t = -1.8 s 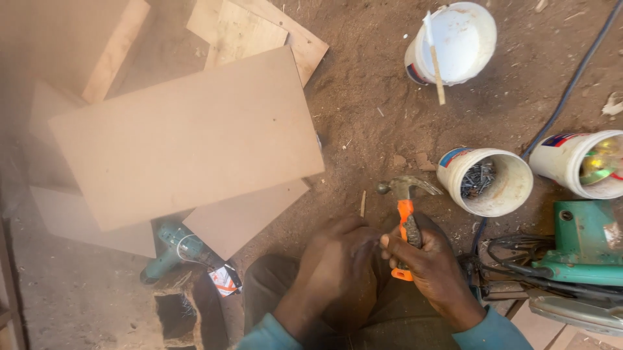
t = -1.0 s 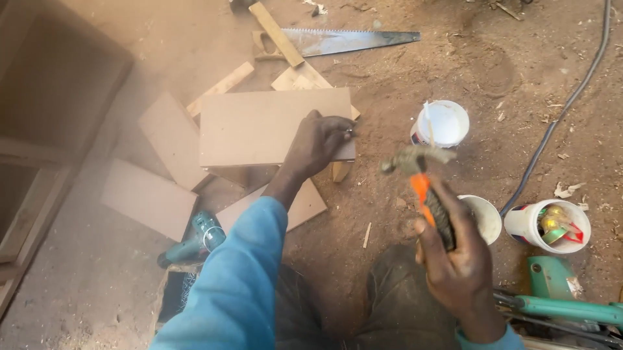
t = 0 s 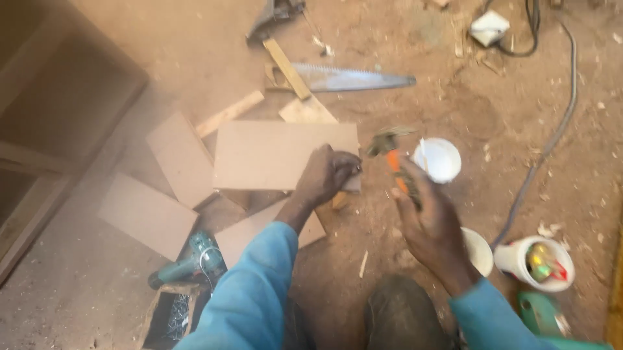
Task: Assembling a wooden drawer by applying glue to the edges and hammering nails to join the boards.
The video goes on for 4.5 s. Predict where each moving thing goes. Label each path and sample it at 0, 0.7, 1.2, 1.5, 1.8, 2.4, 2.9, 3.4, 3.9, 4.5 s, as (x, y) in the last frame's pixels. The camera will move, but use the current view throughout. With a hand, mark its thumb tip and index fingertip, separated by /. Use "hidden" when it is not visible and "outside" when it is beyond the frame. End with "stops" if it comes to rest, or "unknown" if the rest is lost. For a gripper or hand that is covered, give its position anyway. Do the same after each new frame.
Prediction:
claw hammer with orange and black handle: (396, 165) (389, 168) (394, 162) (378, 175) (407, 183) (405, 154) (394, 243) (399, 248) (408, 230) (436, 179)
left hand: (358, 167)/(364, 165) (340, 151)/(345, 151) (333, 147)/(343, 135) (328, 141)/(339, 143) (332, 131)/(344, 127) (341, 141)/(345, 143) (319, 133)/(326, 131) (342, 153)/(343, 155) (353, 165)/(357, 166) (354, 167)/(357, 166)
right hand: (403, 190)/(408, 155) (398, 200)/(393, 165) (402, 191)/(402, 154) (381, 205)/(387, 171) (418, 193)/(443, 175) (397, 196)/(416, 161) (392, 270)/(397, 239) (398, 274)/(404, 241) (405, 259)/(414, 221) (408, 201)/(433, 172)

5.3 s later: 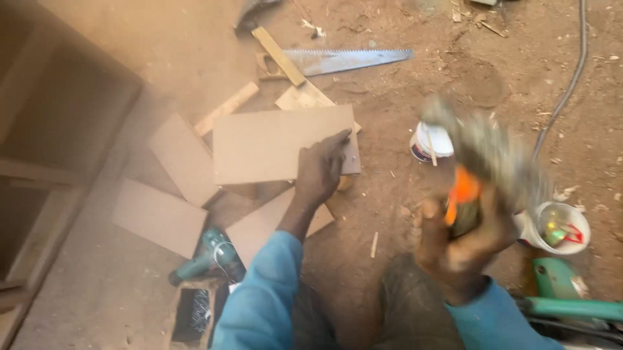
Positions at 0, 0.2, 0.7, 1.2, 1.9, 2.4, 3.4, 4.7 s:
claw hammer with orange and black handle: (467, 185) (369, 168) (423, 129) (420, 168) (435, 121) (414, 193) (388, 206) (388, 206)
partly assembled wooden drawer: (282, 145) (282, 145) (282, 145) (282, 145) (282, 145) (282, 145) (264, 227) (265, 231)
left hand: (337, 152)/(348, 132) (333, 150)/(351, 127) (333, 151)/(347, 125) (338, 146)/(356, 123) (334, 150)/(351, 127) (338, 167)/(358, 149) (281, 274)/(294, 286) (264, 247)/(271, 256)
right hand: (404, 191)/(417, 162) (378, 188)/(377, 154) (407, 173)/(421, 138) (405, 179)/(421, 146) (396, 163)/(416, 131) (412, 202)/(418, 190) (331, 207)/(333, 203) (350, 140)/(343, 144)

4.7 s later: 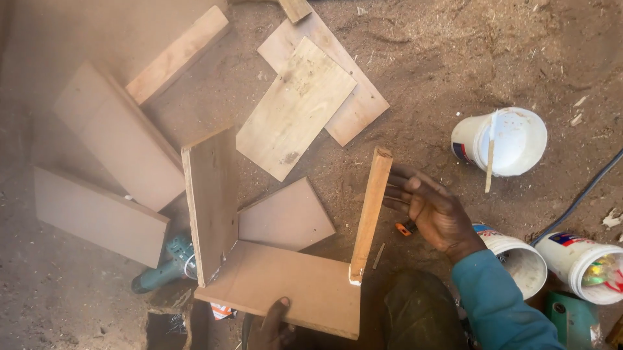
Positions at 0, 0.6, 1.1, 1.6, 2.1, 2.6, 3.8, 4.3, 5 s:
partly assembled wooden drawer: (277, 277) (271, 276) (266, 269) (275, 263) (284, 273) (270, 274) (307, 277) (332, 235) (337, 216)
wooden glue stick: (491, 153) (491, 153) (491, 153) (491, 153) (491, 153) (491, 153) (491, 153) (491, 153) (507, 160)
left hand: (280, 300)/(287, 299) (285, 292)/(295, 312) (287, 279)/(293, 284) (299, 284)/(298, 284) (309, 299)/(305, 299) (306, 297)/(307, 298) (297, 268)/(276, 256) (314, 237)/(301, 223) (367, 211)/(337, 209)
right hand: (412, 185)/(390, 166) (388, 105)/(396, 91) (381, 152)/(414, 104) (383, 153)/(416, 103) (388, 158)/(423, 109) (389, 156)/(417, 103) (416, 212)/(420, 175) (460, 256)/(452, 256) (498, 211)/(522, 188)

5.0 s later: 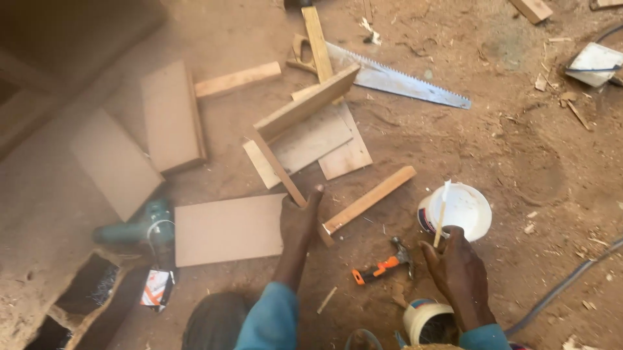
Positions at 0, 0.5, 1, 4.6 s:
partly assembled wooden drawer: (292, 175) (273, 222) (286, 222) (245, 268)
wooden glue stick: (441, 216) (464, 211) (462, 222) hidden
left hand: (317, 193)/(295, 201) (280, 246)/(285, 242) (298, 244)/(310, 256) (220, 285)/(211, 264)
right hand: (425, 248)/(448, 236) (488, 241)/(488, 243) (486, 235)/(485, 229) (389, 252)/(398, 259)

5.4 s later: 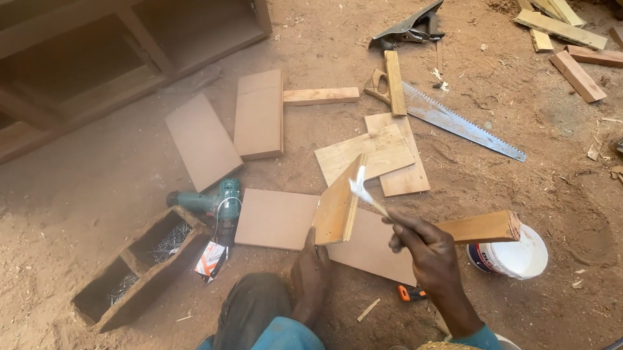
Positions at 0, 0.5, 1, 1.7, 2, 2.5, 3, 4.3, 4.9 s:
partly assembled wooden drawer: (362, 233) (365, 235) (356, 233) (363, 236) (366, 235) (372, 232) (344, 221) (301, 214) (300, 215)
wooden glue stick: (373, 202) (381, 177) (360, 205) (365, 160) (384, 210) (395, 145) (553, 196) (433, 193) (428, 194)
left hand: (322, 249)/(311, 231) (321, 247)/(312, 229) (320, 246)/(310, 228) (321, 248)/(312, 228) (321, 248)/(312, 229) (325, 241)/(317, 225) (308, 209)/(293, 210) (261, 208)/(246, 202) (261, 208)/(247, 203)
right hand: (401, 230)/(391, 215) (424, 202)/(408, 190) (387, 231)/(378, 216) (386, 192)/(381, 175) (412, 233)/(405, 217) (417, 179)/(411, 162) (580, 238)/(566, 218) (477, 219)/(465, 209) (468, 221)/(459, 207)

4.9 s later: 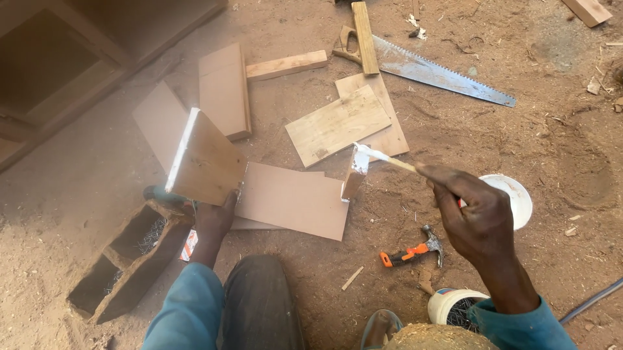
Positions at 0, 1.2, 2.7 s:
partly assembled wooden drawer: (277, 196) (283, 195) (296, 201)
wooden glue stick: (391, 160) (401, 148) (504, 219)
left hand: (233, 195)/(221, 192) (236, 195)/(223, 190) (257, 200)/(252, 192)
right hand: (436, 185)/(425, 172) (447, 158)/(434, 153) (530, 221)/(550, 208)

